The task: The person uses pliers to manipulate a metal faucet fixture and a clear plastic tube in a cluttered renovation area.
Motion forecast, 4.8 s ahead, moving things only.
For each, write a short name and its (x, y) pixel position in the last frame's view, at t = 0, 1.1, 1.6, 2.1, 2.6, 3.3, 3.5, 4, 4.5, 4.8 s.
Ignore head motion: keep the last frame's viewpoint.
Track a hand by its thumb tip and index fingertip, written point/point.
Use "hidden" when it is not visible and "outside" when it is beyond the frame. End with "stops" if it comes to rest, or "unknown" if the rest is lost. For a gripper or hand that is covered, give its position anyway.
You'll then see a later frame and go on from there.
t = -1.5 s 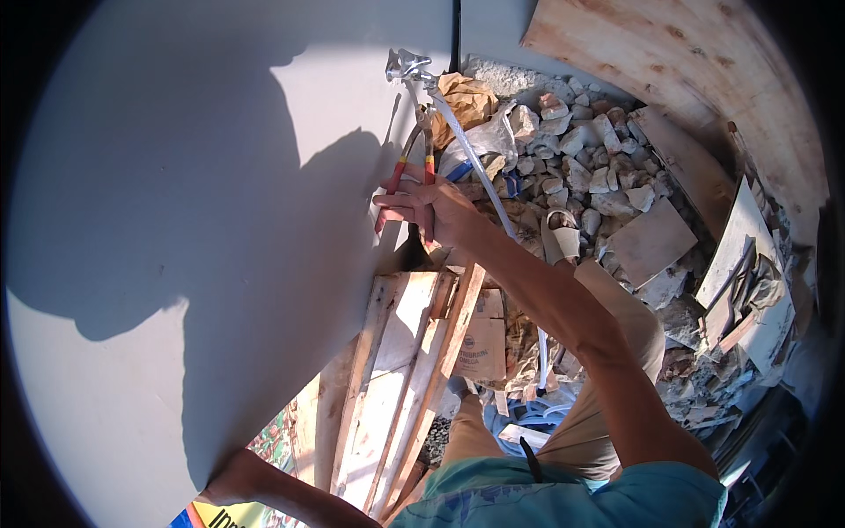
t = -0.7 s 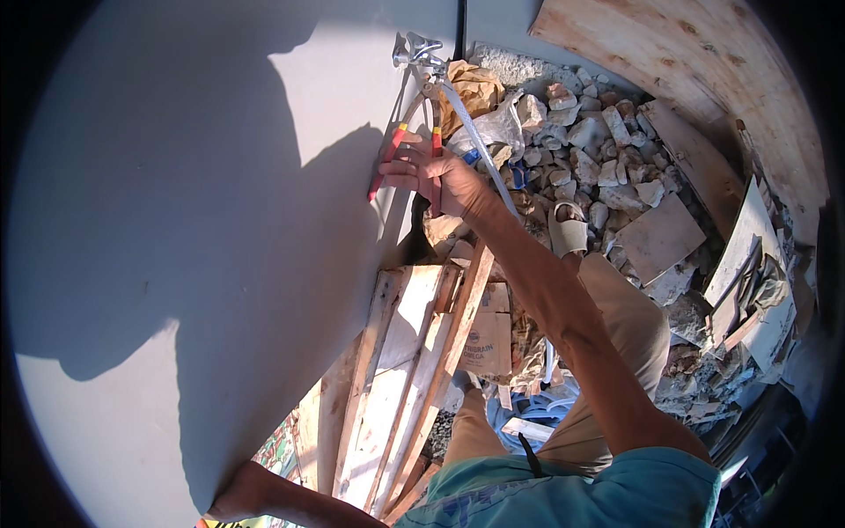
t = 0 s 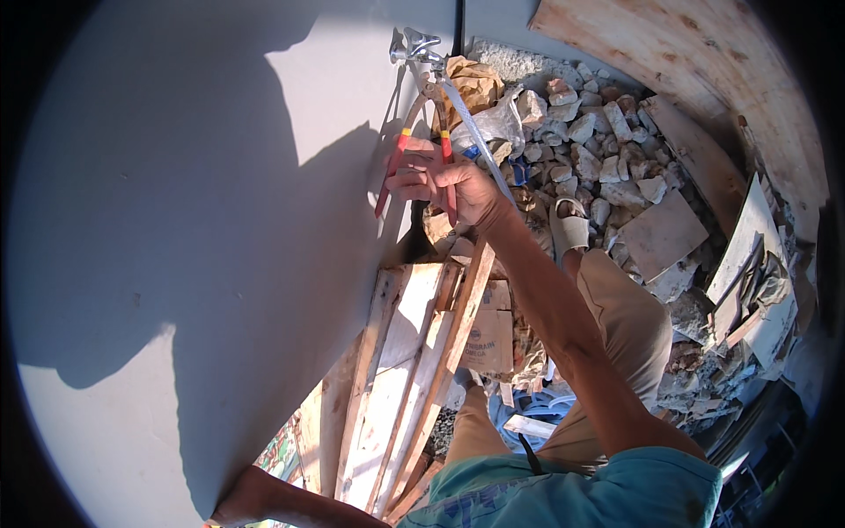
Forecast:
red-handled pliers: (425, 139) (743, 383) (685, 156) (561, 54) (498, 43) (490, 46) stops
left hand: (188, 500)/(166, 472) (193, 415)/(166, 440) (168, 452)/(152, 475) outside unknown
right hand: (435, 182)/(398, 148) (715, 433)/(742, 344) (679, 212)/(676, 158) (563, 70)/(554, 27) (513, 53)/(493, 16) (504, 51)/(483, 18) (502, 52)/(483, 18) (501, 51)/(486, 22) (505, 44)/(484, 21) (498, 47)/(487, 29)

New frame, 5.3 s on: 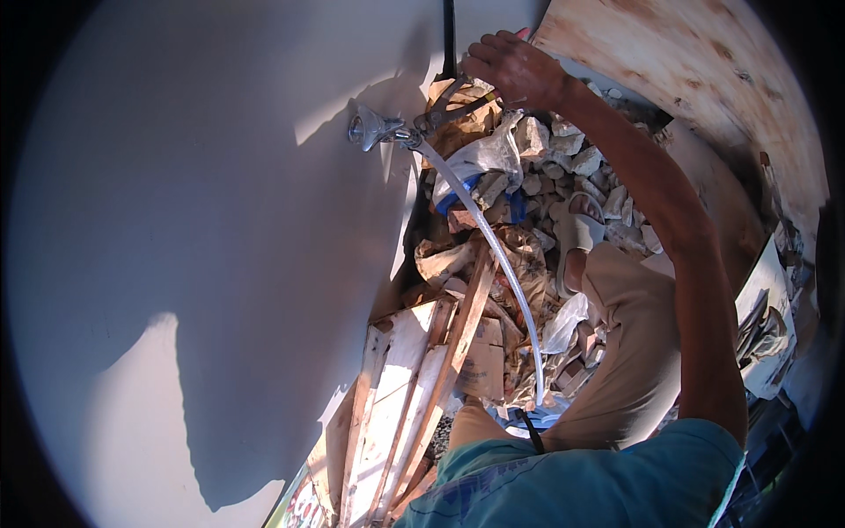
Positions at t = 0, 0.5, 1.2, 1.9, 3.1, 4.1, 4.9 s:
red-handled pliers: (473, 87) (464, 86) (457, 79) (475, 92) (478, 95) (472, 99) (466, 88)
right hand: (498, 82)/(472, 65) (485, 76)/(463, 62) (475, 64)/(456, 57) (491, 82)/(473, 63) (506, 90)/(480, 58) (491, 89)/(480, 70) (489, 79)/(473, 63)

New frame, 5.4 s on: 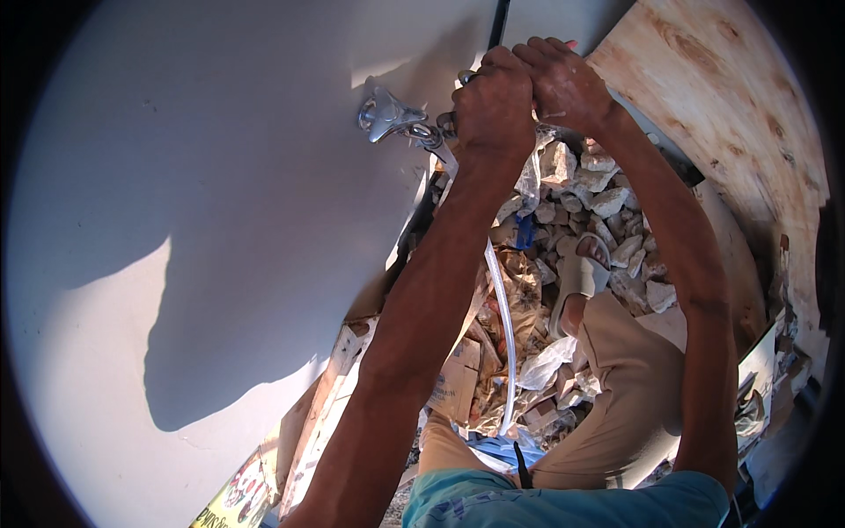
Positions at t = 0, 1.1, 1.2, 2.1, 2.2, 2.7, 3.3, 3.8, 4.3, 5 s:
red-handled pliers: (504, 92) (503, 92) (506, 94) (474, 239) (448, 241) (402, 207) (393, 215) (385, 219) (395, 225) (399, 217)
left hand: (508, 99)/(497, 76) (510, 89)/(496, 65) (512, 94)/(500, 65) (421, 287)/(425, 270) (423, 274)/(432, 257) (377, 233)/(381, 209) (369, 267)/(349, 231) (401, 296)/(331, 265) (401, 289)/(337, 260) (413, 284)/(370, 259)
right hand: (529, 91)/(514, 66) (528, 83)/(516, 61) (530, 90)/(519, 66) (469, 258)/(460, 250) (446, 263)/(432, 251) (399, 235)/(381, 208) (391, 239)/(370, 200) (387, 246)/(355, 203) (405, 248)/(364, 204) (397, 239)/(373, 203)

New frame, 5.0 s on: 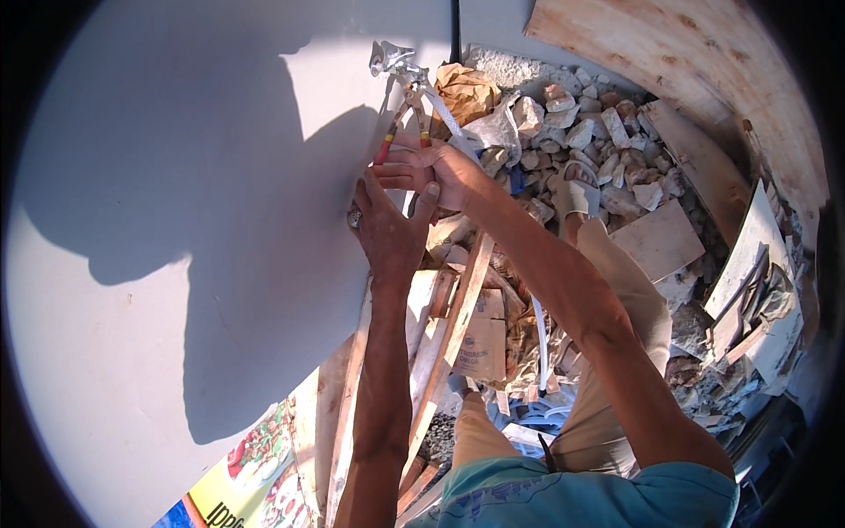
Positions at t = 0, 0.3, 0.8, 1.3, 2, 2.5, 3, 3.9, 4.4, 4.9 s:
left hand: (426, 189)/(388, 175) (432, 197)/(387, 173) (426, 198)/(375, 174) (378, 219)/(347, 209) (343, 206)/(351, 193) (343, 208)/(354, 192) (370, 220)/(372, 210) (354, 209)/(359, 203) (343, 208)/(352, 202) (335, 195)/(358, 186)

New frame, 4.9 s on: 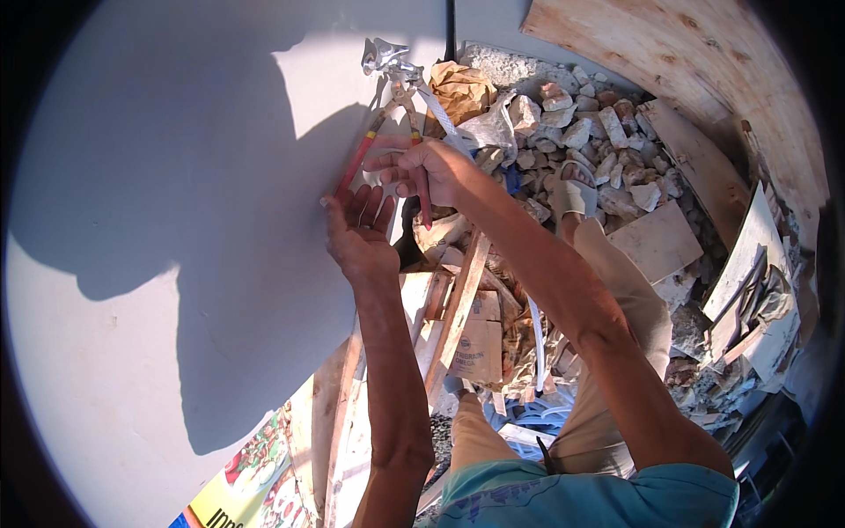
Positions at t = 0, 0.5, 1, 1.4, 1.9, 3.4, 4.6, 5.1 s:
red-handled pliers: (392, 140) (390, 138) (390, 139) (391, 140) (391, 140) (397, 140) (376, 220) (286, 426)
left hand: (326, 200)/(350, 190) (329, 204)/(349, 195) (326, 203)/(345, 193) (330, 206)/(351, 195) (332, 205)/(353, 196) (356, 193)/(375, 189) (386, 204)/(384, 199) (280, 405)/(296, 394)
right hand: (402, 165)/(372, 147) (398, 165)/(371, 145) (395, 162)/(370, 144) (389, 156)/(370, 145) (391, 150)/(373, 145) (386, 152)/(382, 148) (395, 241)/(385, 219) (446, 107)/(448, 88)

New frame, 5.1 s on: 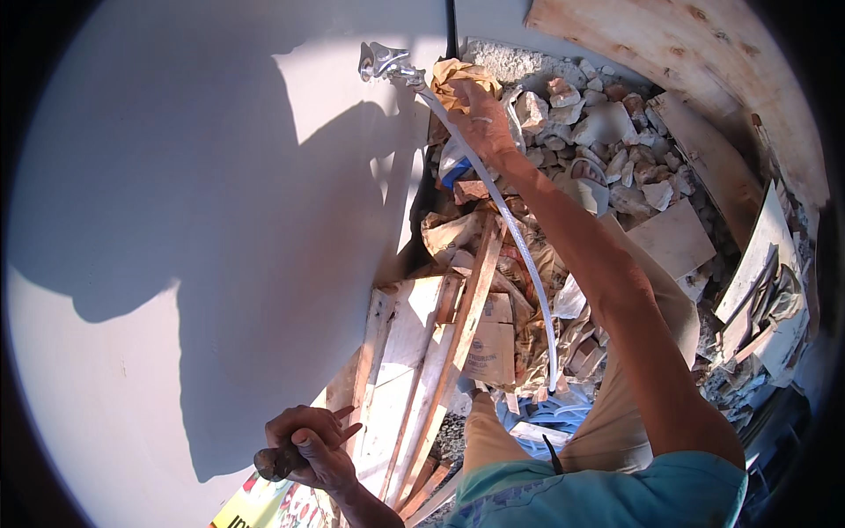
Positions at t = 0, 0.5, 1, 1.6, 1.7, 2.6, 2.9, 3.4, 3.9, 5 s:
red-handled pliers: (301, 451) (236, 481) (256, 459) (265, 443) (267, 443) (265, 451) (267, 440) stops
clear plastic tube: (510, 220) (515, 226) (498, 203) (492, 208) (498, 200) (501, 179) (499, 183) (506, 180) (557, 281) (558, 283)
left hand: (294, 433)/(309, 418) (212, 462)/(232, 451) (211, 469)/(226, 453) (208, 467)/(218, 445) (209, 466)/(220, 445) (211, 468)/(219, 448) (198, 460)/(212, 433) (197, 457)/(220, 447) stops
right hand: (451, 109)/(452, 88) (429, 110)/(424, 111) (434, 106)/(430, 108) (426, 111)/(417, 112) (427, 105)/(413, 106) (415, 94)/(403, 98) (417, 87)/(406, 95) (414, 96)/(402, 101) (412, 94)/(404, 98) (407, 94)/(399, 99)

